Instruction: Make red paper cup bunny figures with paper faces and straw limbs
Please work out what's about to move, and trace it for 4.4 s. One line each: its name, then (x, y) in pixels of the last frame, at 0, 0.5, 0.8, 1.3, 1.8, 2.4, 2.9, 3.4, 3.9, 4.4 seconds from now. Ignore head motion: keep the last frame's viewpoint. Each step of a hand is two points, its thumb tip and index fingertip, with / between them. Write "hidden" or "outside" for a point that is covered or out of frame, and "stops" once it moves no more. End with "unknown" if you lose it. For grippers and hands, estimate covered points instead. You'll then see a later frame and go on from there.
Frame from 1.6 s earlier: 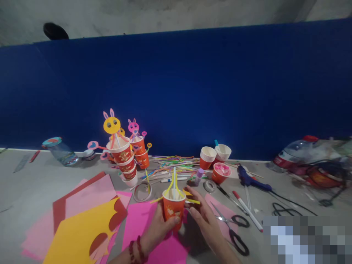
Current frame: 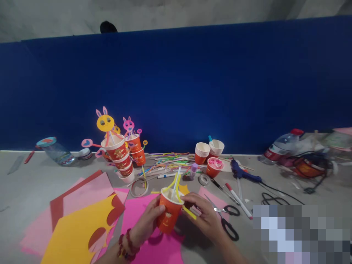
red paper cup with yellow and white straws: (170, 209) (171, 199) (171, 201) (174, 200) (174, 201) (173, 200) (173, 201) (170, 208) (172, 203) (173, 199)
left hand: (165, 206)/(172, 195) (160, 199)/(162, 196) (171, 207)/(173, 198) (178, 202)/(179, 203) (179, 203)/(180, 206) (179, 206)/(182, 208) (169, 199)/(168, 190) (161, 206)/(167, 191) (164, 208)/(153, 191) (174, 206)/(179, 210)
right hand: (184, 209)/(180, 200) (186, 206)/(183, 199) (183, 207)/(180, 199) (182, 211)/(180, 200) (184, 211)/(179, 202) (185, 211)/(181, 204) (191, 208)/(187, 200) (191, 208)/(185, 201) (186, 206)/(183, 200) (192, 211)/(189, 196)

